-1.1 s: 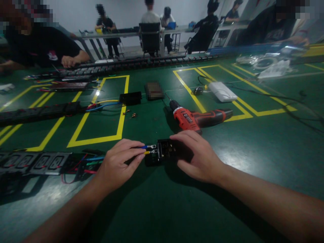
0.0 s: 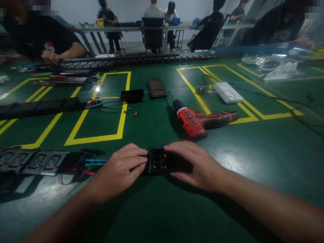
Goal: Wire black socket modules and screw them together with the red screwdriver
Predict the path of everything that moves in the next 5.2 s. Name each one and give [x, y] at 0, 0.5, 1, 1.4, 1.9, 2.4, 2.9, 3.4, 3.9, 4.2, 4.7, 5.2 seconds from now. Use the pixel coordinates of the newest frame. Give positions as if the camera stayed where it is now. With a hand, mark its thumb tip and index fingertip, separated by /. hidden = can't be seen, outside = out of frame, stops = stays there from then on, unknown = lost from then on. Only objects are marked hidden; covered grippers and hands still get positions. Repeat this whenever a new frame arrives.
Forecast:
black socket module: [168, 161] [169, 161] [170, 160] [170, 160] [164, 160] [161, 159] [172, 160] stops
red cordless screwdriver: [196, 122] [196, 122] [196, 122] [196, 122] [196, 122] [196, 122] [196, 122] [196, 122] [196, 122] [196, 122] [192, 121] [248, 119]
small brass screw: hidden hidden hidden hidden hidden hidden hidden hidden [177, 196] [174, 192] [173, 191] [171, 193]
blue and yellow-green wire bunch: [98, 163] [102, 162] [102, 162] [103, 162] [106, 157] [107, 156] [100, 160] [121, 159] stops
left hand: [146, 162]/[151, 164] [149, 161]/[155, 161] [149, 163]/[153, 160] [149, 162]/[152, 161] [144, 156]/[145, 155] [142, 154]/[143, 154] [141, 159]/[145, 153] [177, 218]/[190, 218] [173, 200]/[179, 198] [171, 196]/[174, 193] [169, 196]/[173, 192] [167, 198]/[168, 190]
right hand: [174, 173]/[165, 149] [179, 173]/[164, 150] [178, 177]/[169, 145] [177, 172]/[172, 143] [164, 143]/[156, 132] [134, 122]/[134, 115] [150, 140]/[147, 137] [190, 218]/[179, 202] [206, 183]/[197, 155] [221, 138]/[209, 111] [196, 123]/[195, 115] [232, 129]/[220, 130]

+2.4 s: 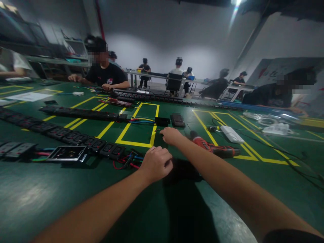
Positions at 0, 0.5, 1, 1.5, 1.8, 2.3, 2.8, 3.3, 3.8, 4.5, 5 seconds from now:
black socket module: [181, 169] [189, 171] stops
red cordless screwdriver: [207, 145] [207, 145] [207, 145] [207, 145] [207, 145] [204, 149] [242, 151] [278, 167] [298, 189] stops
small brass screw: hidden hidden hidden [198, 187] [195, 185] [194, 186] [192, 186] [182, 155] [190, 137] [198, 137] [198, 136]
blue and yellow-green wire bunch: [139, 159] [140, 159] [178, 163] stops
left hand: [170, 160]/[170, 161] [173, 161]/[175, 158] [198, 198]/[206, 198] [195, 188]/[198, 188] [193, 187]/[195, 185] [191, 188]/[193, 186] [190, 188]/[189, 185] [185, 163]/[187, 162] [191, 140]/[188, 136] [198, 141]/[197, 136] [199, 138]/[196, 134]
right hand: [161, 140]/[161, 135] [178, 151]/[175, 149] [206, 200]/[199, 187] [216, 182]/[210, 163] [226, 163]/[217, 143] [207, 151]/[206, 145] [232, 157]/[225, 157] [251, 167]/[241, 163] [273, 202]/[250, 185] [268, 203]/[248, 184] [268, 203]/[251, 183]

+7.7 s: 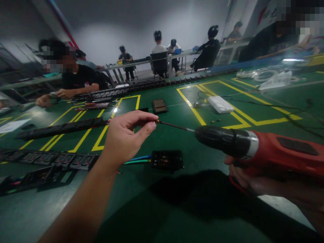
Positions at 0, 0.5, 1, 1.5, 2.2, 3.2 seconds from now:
red cordless screwdriver: [286, 158] [281, 158] [285, 159] [252, 141] [206, 144] [197, 144]
blue and yellow-green wire bunch: [138, 160] [138, 160] [138, 160] [138, 160] [89, 165] [101, 162]
left hand: [155, 123]/[158, 120] [148, 147]/[149, 142] [148, 159]/[152, 157] [148, 154]/[153, 154] [145, 155]/[149, 157] [145, 153]/[155, 153]
right hand: [251, 180]/[226, 160] [248, 181]/[225, 160] [247, 179]/[224, 159] [236, 168]/[213, 148] [193, 160]/[190, 147] [183, 153]/[179, 146]

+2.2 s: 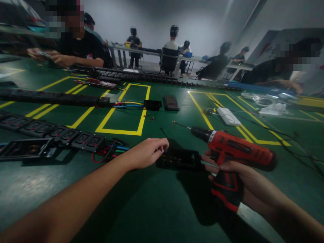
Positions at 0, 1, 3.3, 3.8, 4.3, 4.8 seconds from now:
black socket module: [181, 159] [179, 153] [177, 146] [178, 144] [177, 143] [178, 139]
red cordless screwdriver: [233, 153] [220, 150] [271, 206] [250, 194] [243, 187] [234, 195]
small brass screw: [174, 122] [178, 116] [175, 144] hidden hidden hidden
blue and yellow-green wire bunch: [123, 150] [132, 150] [127, 151] [128, 151] [129, 150] [130, 149]
left hand: [162, 150]/[166, 153] [161, 148]/[171, 150] [162, 144]/[170, 144] [166, 146]/[171, 145] [175, 152]/[174, 137] [173, 147]/[172, 134]
right hand: [218, 165]/[209, 151] [204, 156]/[199, 148] [243, 211]/[238, 215] [230, 209]/[236, 211] [235, 204]/[234, 203] [219, 206]/[215, 197]

